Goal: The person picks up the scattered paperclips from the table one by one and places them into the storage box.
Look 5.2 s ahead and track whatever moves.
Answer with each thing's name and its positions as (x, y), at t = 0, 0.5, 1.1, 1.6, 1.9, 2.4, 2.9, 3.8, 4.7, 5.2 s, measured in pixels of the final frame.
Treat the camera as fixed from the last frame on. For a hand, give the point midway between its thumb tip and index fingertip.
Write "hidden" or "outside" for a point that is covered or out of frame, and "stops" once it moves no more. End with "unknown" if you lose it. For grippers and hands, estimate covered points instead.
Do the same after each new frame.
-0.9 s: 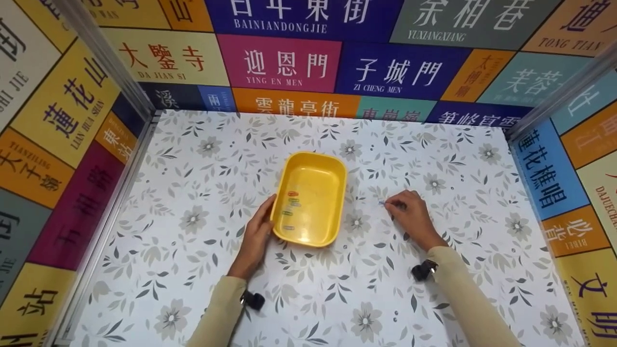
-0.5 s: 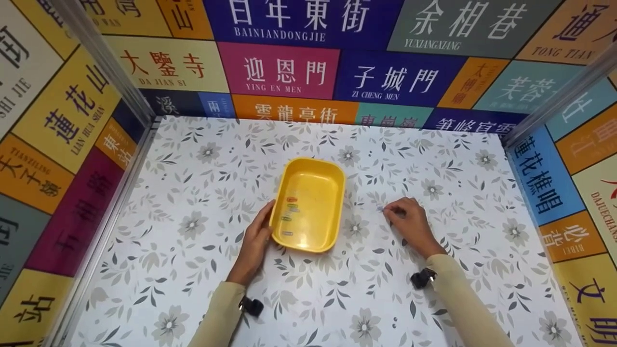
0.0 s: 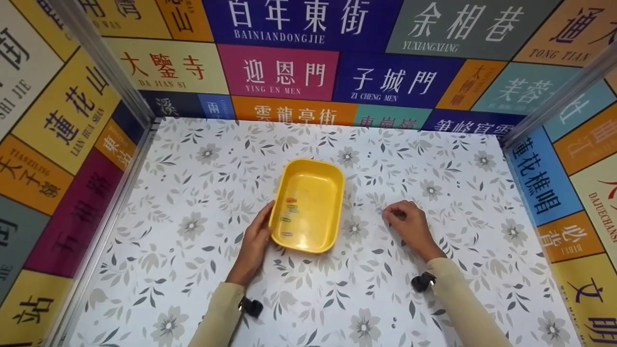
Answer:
pale blue paperclip: (380, 211) (377, 212) (370, 212) (364, 211) (357, 211) (346, 208) (333, 207) (311, 197) (299, 190) (297, 185)
right hand: (390, 209) (389, 209) (380, 211) (373, 209) (368, 208) (356, 206) (343, 204) (320, 193) (308, 185) (306, 183)

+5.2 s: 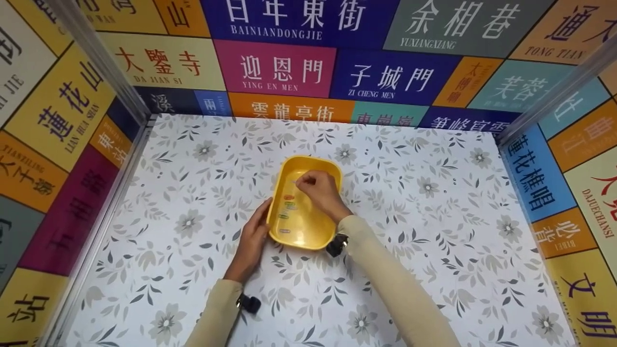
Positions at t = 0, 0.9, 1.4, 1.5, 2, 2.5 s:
right hand: (303, 180) (298, 176) (299, 179) (299, 179) (303, 174) (323, 177)

